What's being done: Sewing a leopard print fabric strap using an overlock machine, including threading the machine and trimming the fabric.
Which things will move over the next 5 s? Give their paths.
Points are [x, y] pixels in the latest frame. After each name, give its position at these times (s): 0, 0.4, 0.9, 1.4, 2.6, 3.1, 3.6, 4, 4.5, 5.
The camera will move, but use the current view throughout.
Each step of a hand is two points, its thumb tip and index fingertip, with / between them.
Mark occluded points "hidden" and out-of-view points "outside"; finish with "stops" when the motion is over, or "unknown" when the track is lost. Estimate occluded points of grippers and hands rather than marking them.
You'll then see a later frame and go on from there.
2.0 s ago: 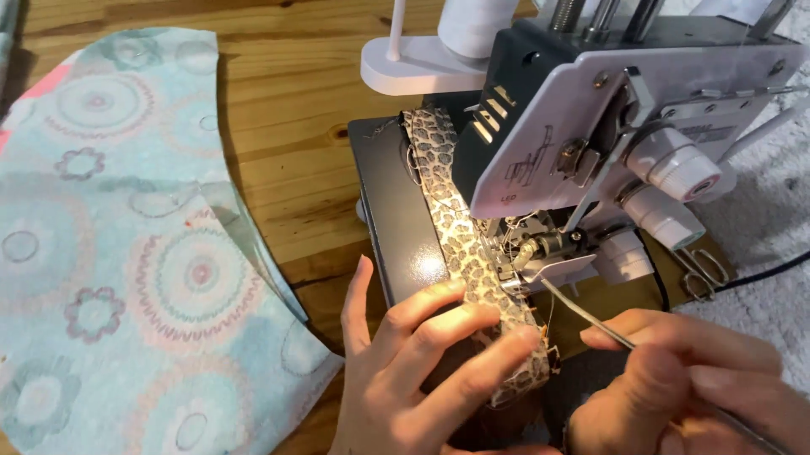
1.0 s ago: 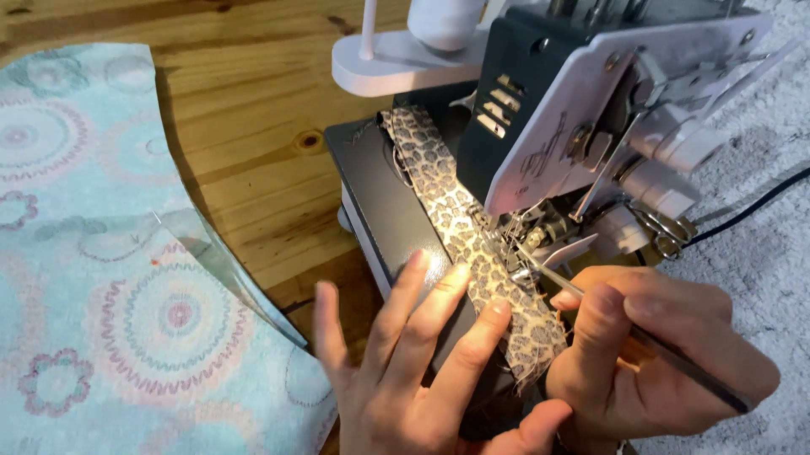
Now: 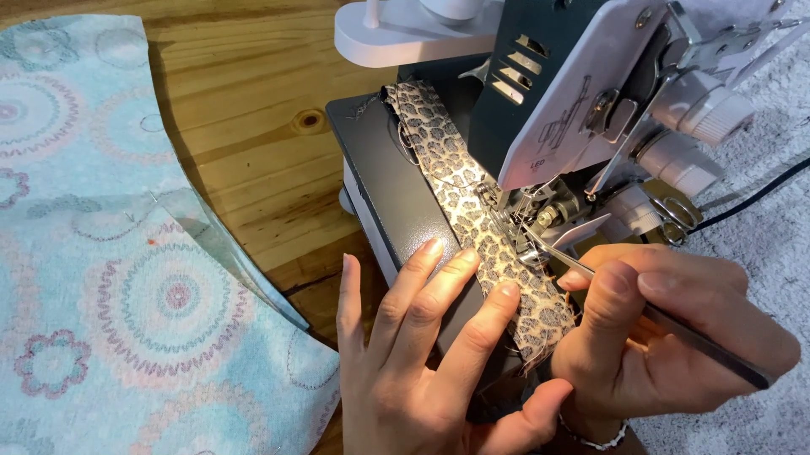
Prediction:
metal tweezers: [652, 312] [647, 305] [650, 302] [648, 300] [632, 303] [632, 298] [630, 299] [627, 298] [660, 323] [767, 360]
left hand: [569, 378]/[513, 289] [569, 376]/[514, 291] [567, 376]/[513, 291] [564, 375]/[513, 289] [559, 375]/[512, 293] [557, 373]/[511, 291] [556, 375]/[511, 288] [556, 372]/[511, 288] [578, 390]/[507, 289] [709, 380]/[681, 322]
right hand: [624, 260]/[672, 284] [617, 255]/[667, 277] [616, 255]/[663, 269] [619, 248]/[649, 265] [603, 254]/[656, 277] [600, 250]/[647, 272] [596, 249]/[648, 271] [592, 247]/[642, 268] [654, 286]/[679, 319] outside

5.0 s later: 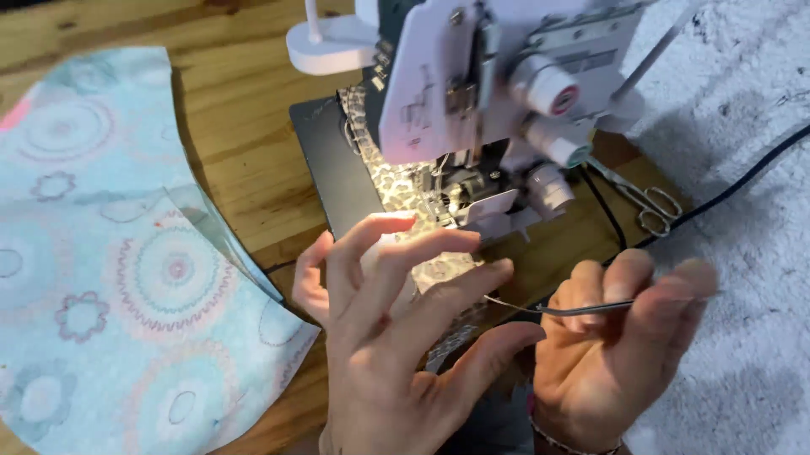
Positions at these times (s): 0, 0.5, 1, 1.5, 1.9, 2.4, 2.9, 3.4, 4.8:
metal tweezers: [601, 307] [789, 305] [595, 214] [595, 214] [595, 214] [595, 214] [595, 214] [595, 214] [578, 408]
silver scissors: [633, 193] [633, 193] [633, 193] [679, 239] [704, 375] [676, 381] [656, 240] [633, 193] [617, 217]
white thread strand: [481, 286] [616, 311] [614, 294] [707, 319] [746, 352] [717, 348] [690, 355] hidden [471, 398]
left hand: [522, 315]/[495, 265] [610, 321]/[614, 329] [606, 306]/[609, 312] [703, 332]/[694, 340] [749, 367]/[736, 386] [718, 362]/[710, 376] [693, 362]/[688, 369] [627, 369]/[622, 365] [473, 403]/[472, 390]
right hand: [661, 294]/[660, 304] [758, 283]/[753, 275] [632, 214]/[619, 209] [686, 280]/[701, 269] outside/[685, 392] [716, 441]/[687, 393] [653, 291]/[670, 286] [663, 204]/[662, 194] [622, 394]/[606, 366]

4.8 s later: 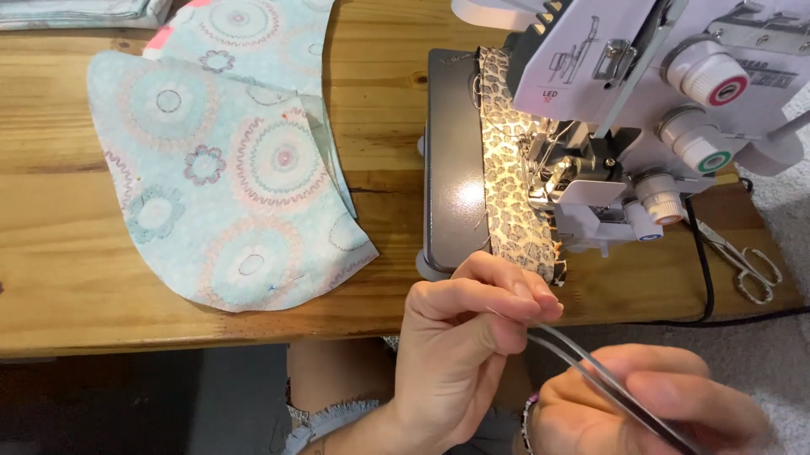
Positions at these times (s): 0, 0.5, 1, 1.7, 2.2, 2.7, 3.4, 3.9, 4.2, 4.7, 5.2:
metal tweezers: [614, 389] [604, 385] [659, 243] [601, 129] [603, 129] [607, 129] [604, 130] stops
white thread strand: [521, 321] [509, 317] [572, 222] [540, 170] [542, 171] [544, 170] [543, 166] [539, 155] stops
left hand: [522, 325]/[525, 315] [522, 331]/[527, 313] [495, 258]/[479, 209] [503, 254]/[491, 194] stops
right hand: [658, 413]/[651, 384] [657, 441]/[742, 433] [678, 265]/[710, 282] [617, 139]/[647, 160] [622, 142]/[647, 155] [626, 141]/[648, 156] [618, 138]/[637, 156] [616, 143]/[641, 155] [617, 145]/[644, 156] [618, 138]/[642, 154] [618, 137]/[637, 153]

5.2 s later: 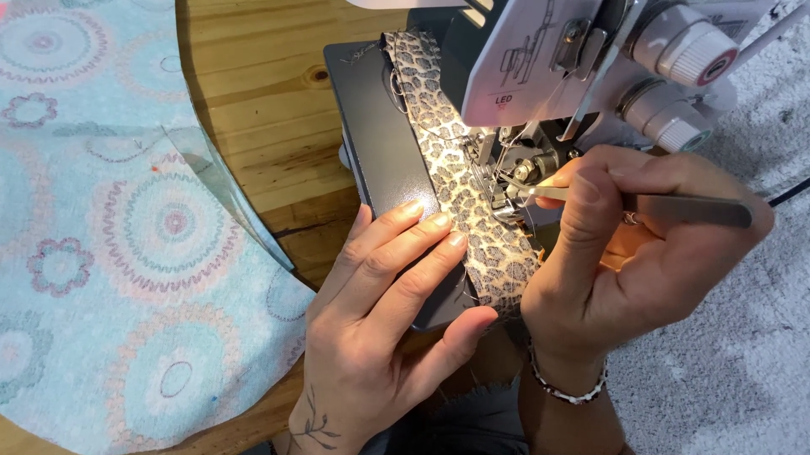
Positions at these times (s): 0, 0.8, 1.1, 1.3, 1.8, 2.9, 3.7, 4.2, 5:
metal tweezers: [635, 203] [628, 196] [645, 195] [638, 194] [637, 188] [662, 177] [633, 179] [630, 167] [611, 159]
white thread strand: [510, 190] [506, 189] [512, 187] [509, 187] [511, 189] [526, 138] [519, 135] [508, 137] [503, 142]
left hand: [489, 309]/[460, 244] [488, 310]/[458, 244] [488, 310]/[458, 245] [488, 310]/[459, 244] [489, 311]/[458, 246] [605, 295]/[510, 161] [597, 281]/[511, 167] [405, 158]/[431, 106] [492, 221]/[490, 170]
right hand: [612, 164]/[635, 177] [599, 164]/[621, 171] [618, 159]/[636, 168] [612, 161]/[631, 170] [609, 154]/[632, 167] [634, 141]/[660, 159] [621, 151]/[604, 179] [616, 209]/[586, 189] [613, 172]/[645, 155]

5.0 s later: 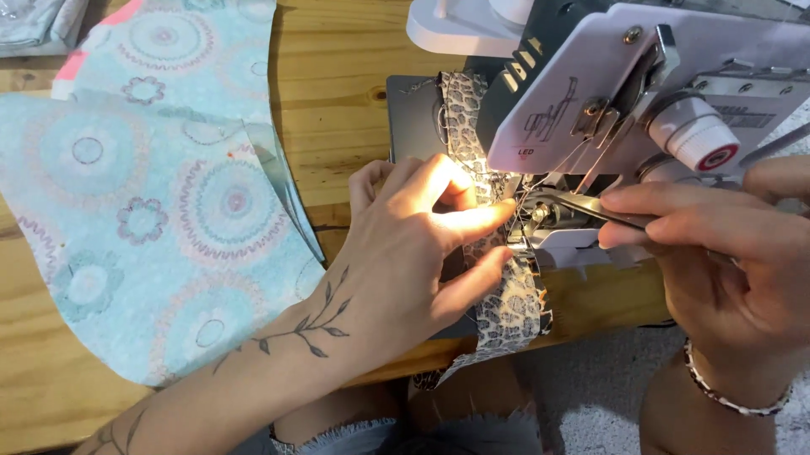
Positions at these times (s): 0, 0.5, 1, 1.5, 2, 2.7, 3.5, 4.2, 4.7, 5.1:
metal tweezers: [626, 220] [631, 221] [632, 226] [630, 219] [623, 232] [617, 224] [764, 304] [715, 332] [678, 353] [645, 354]
left hand: [507, 255]/[513, 209] [510, 256]/[518, 212] [516, 260]/[517, 215] [515, 259]/[518, 218] [517, 261]/[517, 218] [485, 159]/[470, 185] [417, 55]/[423, 57] [485, 180]/[455, 161] [488, 175]/[507, 164] [478, 148]/[469, 133]
right hand: [627, 232]/[659, 222] [625, 212]/[672, 227] [644, 212]/[666, 239] [628, 221]/[675, 222] [645, 225]/[654, 242] [617, 242]/[628, 234] outside/[796, 355] [750, 373]/[702, 341] [643, 338]/[619, 330] [612, 331]/[602, 321]

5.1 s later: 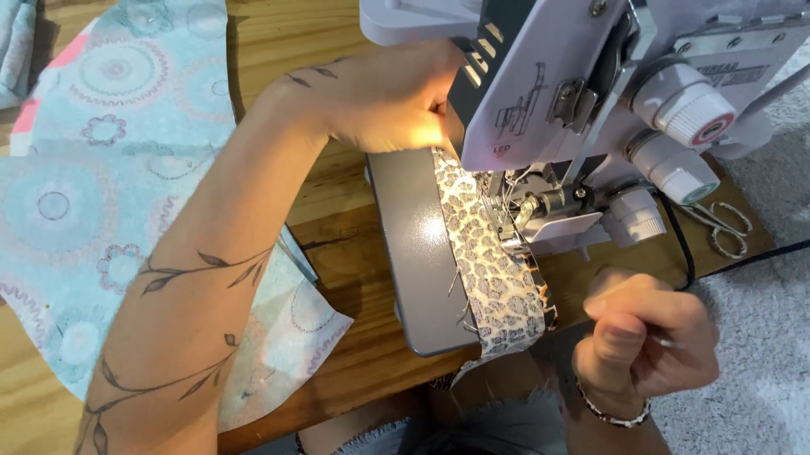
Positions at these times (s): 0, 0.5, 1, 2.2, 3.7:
metal tweezers: [658, 339] [591, 271] [613, 305] [694, 358] [693, 370]
left hand: [454, 144]/[441, 131] [467, 138]/[470, 127] [432, 132]/[438, 112] [467, 165]/[477, 150] [460, 162]/[447, 127]
right hand: [620, 321]/[609, 306] [528, 259]/[532, 253] [556, 264]/[548, 284] [764, 366]/[697, 360] [707, 349]/[664, 360]

